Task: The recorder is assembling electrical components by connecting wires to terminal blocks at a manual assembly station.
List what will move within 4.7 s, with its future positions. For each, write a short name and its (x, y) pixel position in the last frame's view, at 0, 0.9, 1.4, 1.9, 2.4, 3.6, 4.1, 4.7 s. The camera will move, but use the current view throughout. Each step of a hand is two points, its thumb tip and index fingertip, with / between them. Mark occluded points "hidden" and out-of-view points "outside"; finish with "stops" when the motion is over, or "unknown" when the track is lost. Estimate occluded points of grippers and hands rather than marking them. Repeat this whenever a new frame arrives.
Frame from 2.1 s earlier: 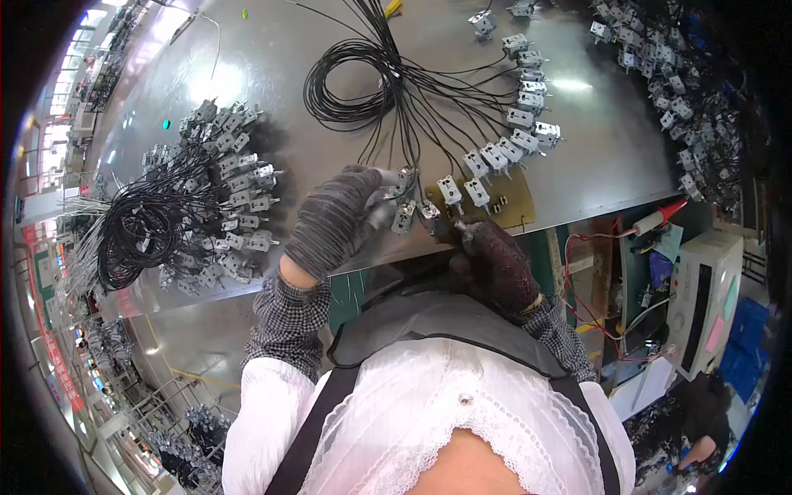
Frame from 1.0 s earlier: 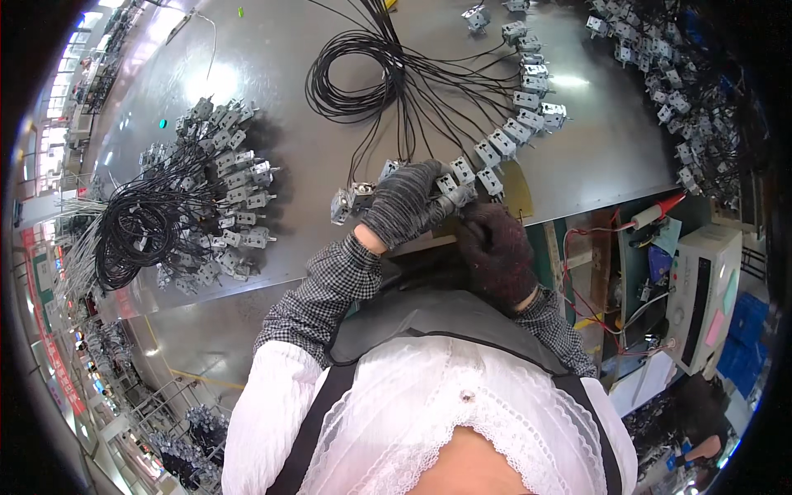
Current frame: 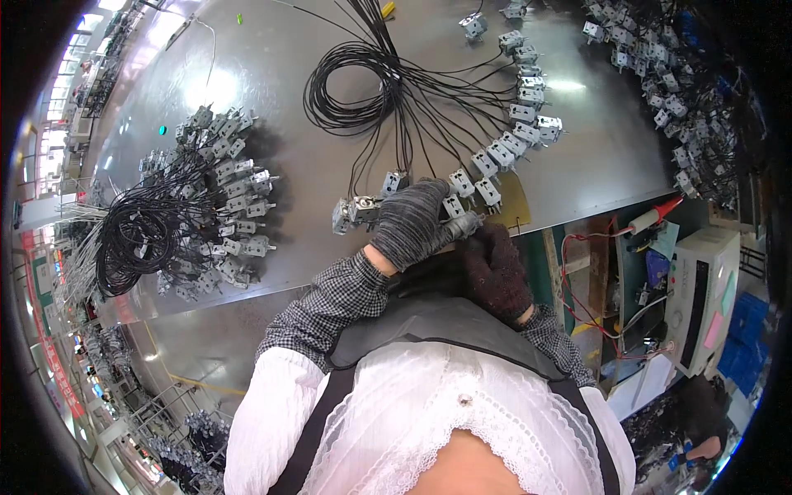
small metal adjusting tool: (465, 241) (463, 230) (501, 194) (476, 221) (461, 245) (466, 239) (476, 220) (488, 198)
left hand: (470, 223)/(446, 192) (383, 203)/(380, 160) (479, 218)/(484, 178) (450, 208)/(442, 189) (459, 224)/(448, 197) (423, 183)/(425, 156) (464, 188)/(458, 155) (453, 210)/(448, 192)
right hand: (473, 243)/(475, 239) (468, 242)/(451, 233) (512, 205)/(497, 190) (488, 224)/(483, 211) (453, 257)/(463, 237) (477, 239)/(464, 237) (424, 266)/(416, 249) (502, 200)/(494, 193)

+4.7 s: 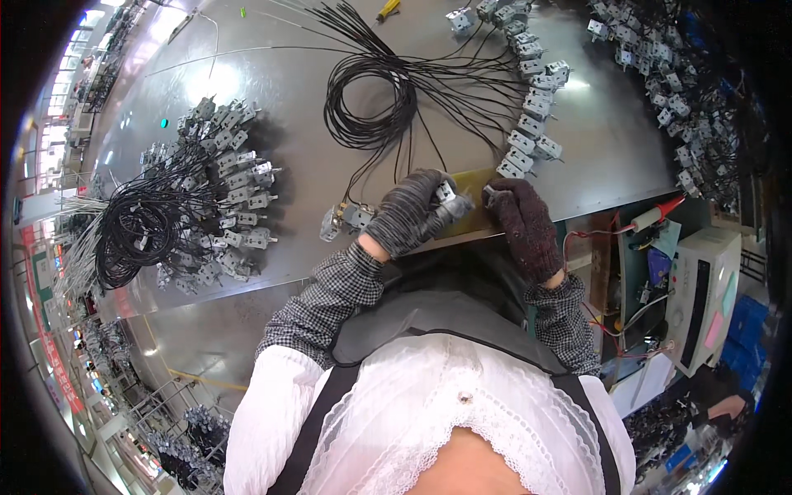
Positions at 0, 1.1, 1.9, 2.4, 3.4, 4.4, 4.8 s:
small metal adjusting tool: (490, 192) hidden (483, 227) (489, 188) hidden hidden (480, 209)
left hand: (456, 204)/(450, 186) (467, 219)/(456, 186) (454, 178)/(456, 155) (444, 240)/(429, 200) (461, 214)/(448, 188) (474, 212)/(462, 182) (434, 235)/(439, 200)
right hand: (505, 194)/(496, 188) (468, 242)/(473, 228) (473, 242)/(470, 224) (497, 195)/(476, 189) (455, 247)/(463, 235) (491, 228)/(469, 232) (484, 224)/(465, 218)

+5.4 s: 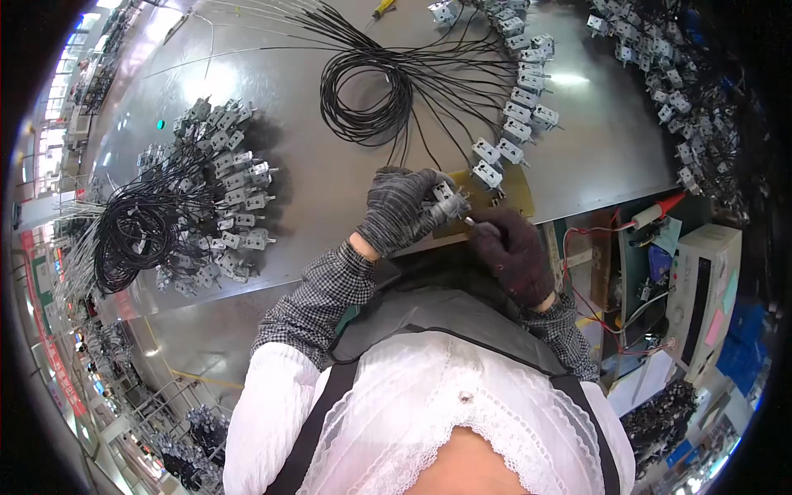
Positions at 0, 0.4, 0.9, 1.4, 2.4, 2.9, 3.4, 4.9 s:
left hand: (450, 201)/(447, 184) (461, 210)/(449, 184) (465, 213)/(449, 185) (468, 206)/(453, 176) (457, 191)/(457, 174) (452, 193)/(447, 179) (456, 205)/(451, 182) (440, 240)/(441, 201)
right hand: (482, 231)/(480, 217) (457, 250)/(462, 240) (461, 247)/(464, 230) (466, 255)/(468, 234) (491, 218)/(487, 205) (460, 240)/(466, 230) (460, 241)/(464, 224) (484, 227)/(473, 216)

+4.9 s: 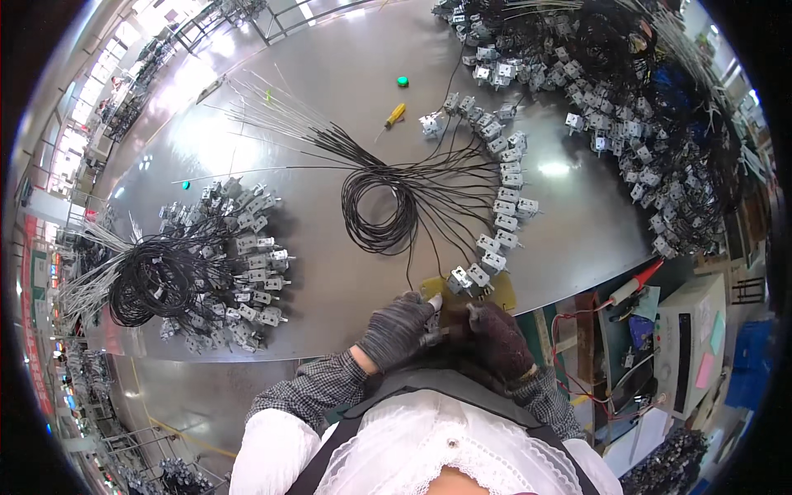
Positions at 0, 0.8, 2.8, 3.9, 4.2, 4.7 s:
coiled black wire bundle with metal terminal blocks: (433, 196) (435, 196) (488, 181) (234, 231) (211, 210) (211, 210)
small metal adjusting tool: hidden (458, 319) hidden (508, 253) (532, 234) (536, 237)
left hand: (435, 331)/(437, 297) (453, 302)/(447, 283) (401, 173)/(405, 162) (215, 201)/(193, 190) (419, 45)/(415, 8) (450, 44)/(440, 38)
right hand: (474, 319)/(464, 310) (455, 327)/(460, 315) (445, 355)/(445, 331) (511, 264)/(507, 252) (530, 244)/(539, 228) (531, 248)/(543, 232)

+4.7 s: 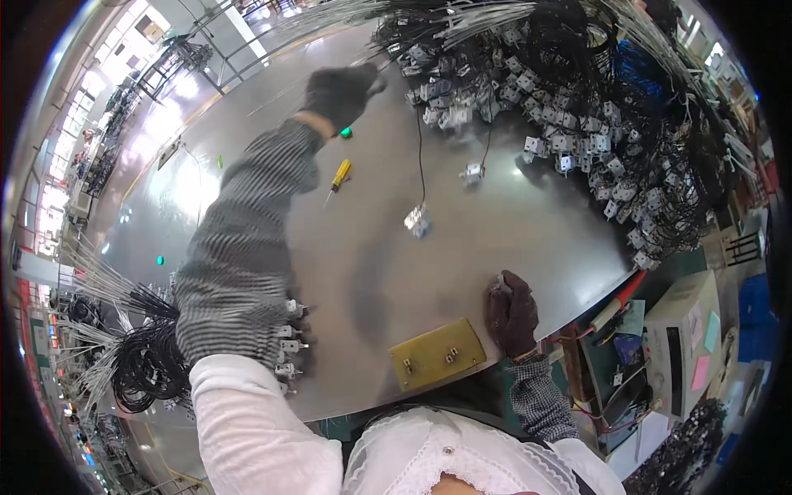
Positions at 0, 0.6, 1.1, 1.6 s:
loose black wire bundle with metal terminal blocks: (436, 68) (374, 109) (374, 103) (374, 103)
yellow-handled screwdriver: (339, 177) (339, 177) (339, 177) (371, 134)
left hand: (377, 86)/(367, 81) (234, 165)/(232, 155) (309, 181)/(296, 160) (359, 107)/(367, 109)
right hand: (497, 293)/(507, 274) (486, 101)/(466, 105) outside (470, 64)/(462, 49)

